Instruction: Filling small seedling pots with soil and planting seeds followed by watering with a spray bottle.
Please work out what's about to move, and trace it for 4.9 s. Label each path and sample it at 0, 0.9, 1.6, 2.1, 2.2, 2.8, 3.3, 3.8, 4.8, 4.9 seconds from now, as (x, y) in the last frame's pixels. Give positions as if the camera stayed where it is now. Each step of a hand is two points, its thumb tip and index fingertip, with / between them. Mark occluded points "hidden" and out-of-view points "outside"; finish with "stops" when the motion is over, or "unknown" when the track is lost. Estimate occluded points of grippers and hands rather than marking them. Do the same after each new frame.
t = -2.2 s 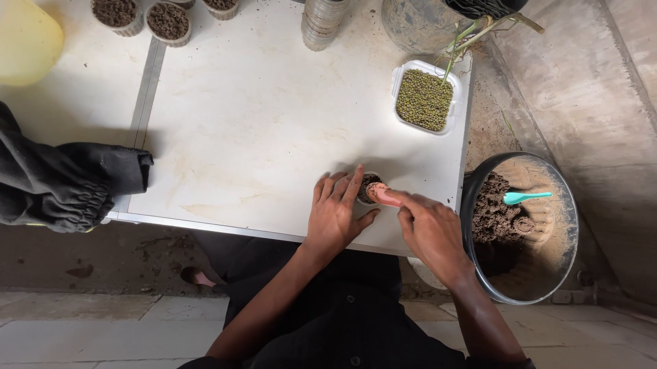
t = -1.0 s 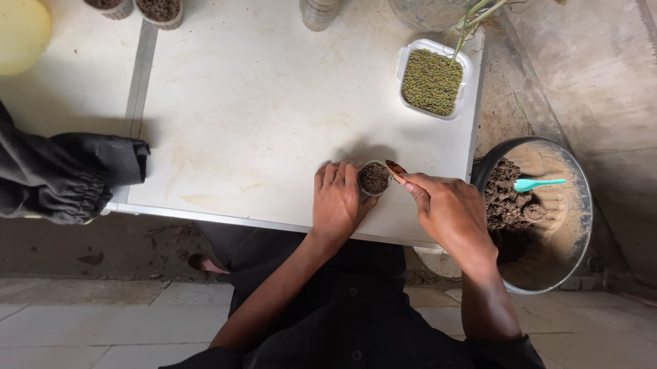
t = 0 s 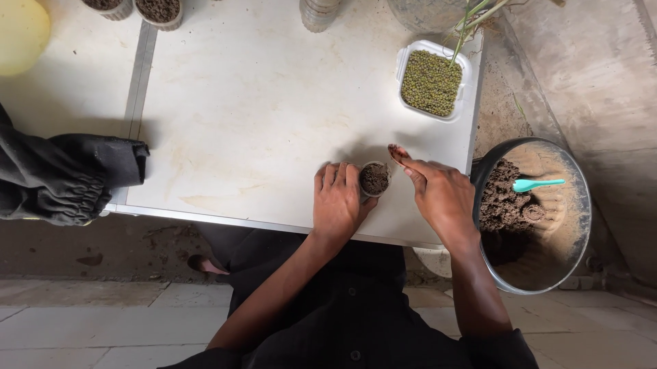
pink plastic spoon: (400, 157) (399, 168) (386, 182) (399, 176) (416, 168) (432, 170) (415, 174) (378, 179) stops
left hand: (374, 204)/(358, 175) (373, 202)/(358, 175) (373, 203)/(357, 176) (387, 213)/(360, 170) (398, 205)/(372, 148) (393, 164)/(388, 166) (388, 168)/(384, 167) (369, 207)/(365, 140) (367, 197)/(368, 147) (366, 198)/(367, 148)
right hand: (409, 168)/(402, 167) (406, 184)/(400, 182) (394, 198)/(390, 201) (410, 191)/(401, 188) (428, 186)/(415, 179) (440, 184)/(429, 175) (423, 187)/(412, 180) (387, 196)/(381, 196) (392, 194)/(383, 195) (397, 190)/(388, 193)

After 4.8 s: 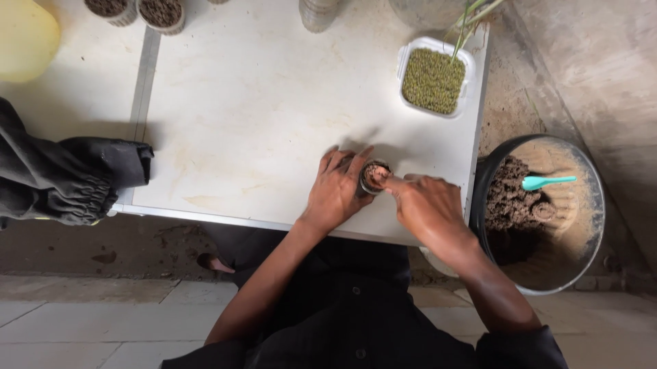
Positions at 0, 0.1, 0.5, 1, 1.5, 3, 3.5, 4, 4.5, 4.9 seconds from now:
pink plastic spoon: (380, 177) (384, 178) (383, 174) (381, 174) (379, 179) (480, 172) (472, 177) (499, 178) (500, 179) (450, 181)
small clear cup of soil: (374, 177) (374, 179) (374, 176) (372, 177) (374, 177) (430, 194) (425, 193) (426, 193) (430, 186) (432, 187)
left hand: (370, 197)/(370, 146) (369, 197)/(369, 147) (371, 196)/(372, 151) (369, 193)/(373, 157) (370, 194)/(372, 158) (429, 208)/(439, 173) (425, 210)/(436, 174) (423, 207)/(436, 174) (420, 203)/(436, 160) (434, 205)/(434, 168)
right hand: (393, 193)/(385, 194) (399, 189)/(391, 193) (395, 187)/(391, 196) (394, 187)/(389, 192) (394, 187)/(389, 193) (495, 177)/(491, 181) (479, 184)/(479, 193) (506, 183)/(499, 185) (513, 189)/(507, 185) (467, 193)/(460, 181)

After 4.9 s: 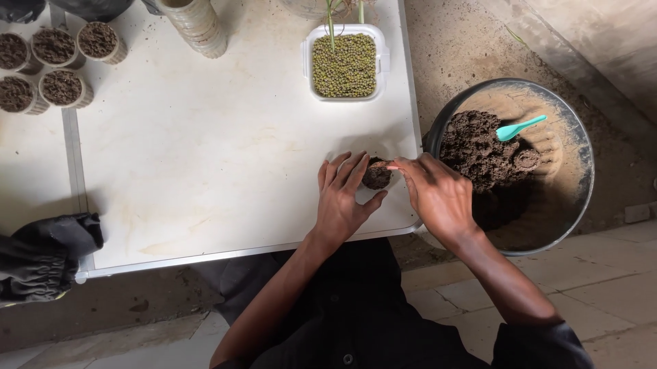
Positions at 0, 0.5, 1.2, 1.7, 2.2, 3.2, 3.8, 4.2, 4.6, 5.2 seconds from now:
pink plastic spoon: (385, 166) (398, 159) (396, 173) (418, 162) (413, 160) (373, 173) (379, 161) (371, 164) (430, 113) (448, 101)
small clear cup of soil: (377, 174) (374, 172) (373, 173) (370, 165) (370, 165) (370, 165) (370, 165) (369, 166) (370, 158) (370, 158)
left hand: (384, 192)/(368, 156) (383, 187)/(374, 169) (384, 194)/(361, 149) (367, 202)/(352, 171) (362, 198)/(364, 193) (371, 187)/(363, 137) (372, 183)/(365, 135) (369, 183)/(362, 137) (386, 197)/(392, 179) (388, 192)/(377, 195)
right hand: (404, 174)/(395, 163) (424, 163)/(414, 162) (420, 181)/(407, 172) (439, 170)/(438, 154) (433, 168)/(432, 149) (388, 190)/(380, 183) (391, 181)/(383, 176) (381, 183)/(374, 179) (438, 135)/(423, 115) (450, 122)/(446, 104)

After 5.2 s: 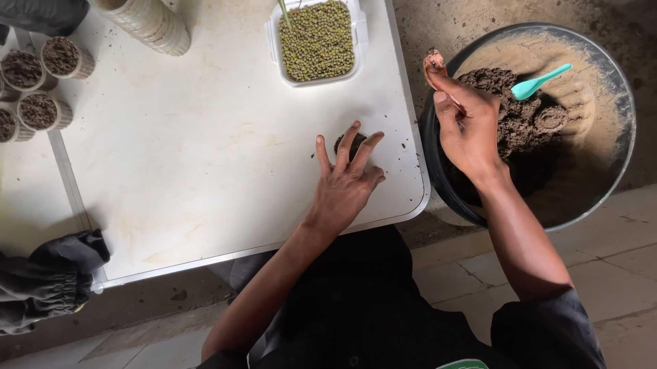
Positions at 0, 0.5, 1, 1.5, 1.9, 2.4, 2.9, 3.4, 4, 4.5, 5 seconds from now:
pink plastic spoon: (434, 69) (428, 75) (431, 71) (415, 78) (386, 106) (350, 153) (350, 142) (354, 151) (357, 140) (351, 149) (345, 160)
left hand: (381, 177)/(368, 182) (401, 149)/(399, 147) (393, 157)/(393, 154) (348, 150)/(346, 150) (350, 161)/(339, 128) (358, 169)/(336, 116) (356, 167)/(334, 117) stops
right hand: (439, 93)/(431, 72) (437, 93)/(417, 75) (439, 89)/(419, 73) (422, 98)/(404, 85) (400, 129)/(377, 116) (366, 153)/(361, 156) (362, 156)/(359, 154) (367, 167)/(358, 162) (369, 158)/(363, 153) (361, 165)/(352, 160) (354, 159)/(346, 158)

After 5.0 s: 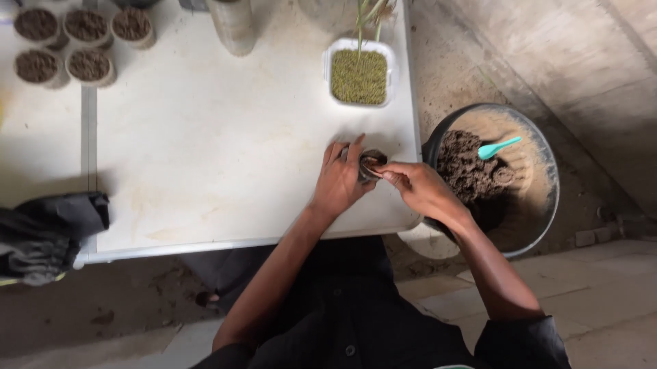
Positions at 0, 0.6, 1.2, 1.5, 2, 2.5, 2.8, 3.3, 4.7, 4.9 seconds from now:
pink plastic spoon: (375, 169) (373, 162) (378, 161) (385, 155) (381, 159) (379, 167) (377, 164) (372, 170) (373, 162) (374, 176)
left hand: (372, 182)/(362, 136) (370, 182)/(362, 135) (371, 182)/(362, 137) (370, 183)/(364, 137) (367, 183)/(367, 147) (370, 186)/(370, 153) (371, 182)/(362, 133) stops
right hand: (384, 169)/(374, 168) (378, 176)/(377, 178) (386, 170)/(383, 170) (394, 168)/(388, 165) (389, 168)/(385, 170) (388, 174)/(384, 176) (385, 171)/(380, 173) (380, 182)/(376, 189) (382, 180)/(379, 185) (385, 182)/(383, 186)

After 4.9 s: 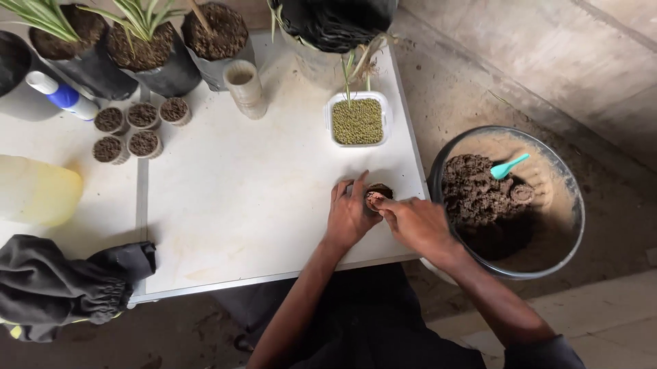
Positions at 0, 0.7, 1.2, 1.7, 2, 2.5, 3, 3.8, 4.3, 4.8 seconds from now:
pink plastic spoon: (377, 201) (383, 188) (382, 192) (401, 186) (402, 190) (389, 186) (436, 161) (459, 176) (440, 179) (458, 171)
left hand: (378, 211)/(366, 168) (381, 207)/(367, 166) (381, 208)/(367, 168) (385, 207)/(370, 169) (387, 207)/(371, 169) (386, 205)/(368, 171) (390, 211)/(385, 179) (418, 198)/(415, 196) (442, 203)/(442, 202) (443, 233)/(445, 214)
right hand: (388, 205)/(387, 209) (391, 197)/(391, 200) (391, 200)/(387, 201) (411, 191)/(397, 190) (413, 193)/(397, 191) (393, 195)/(382, 188) (444, 167)/(429, 168) (481, 186)/(479, 192) (459, 188)/(455, 194) (469, 180)/(471, 191)

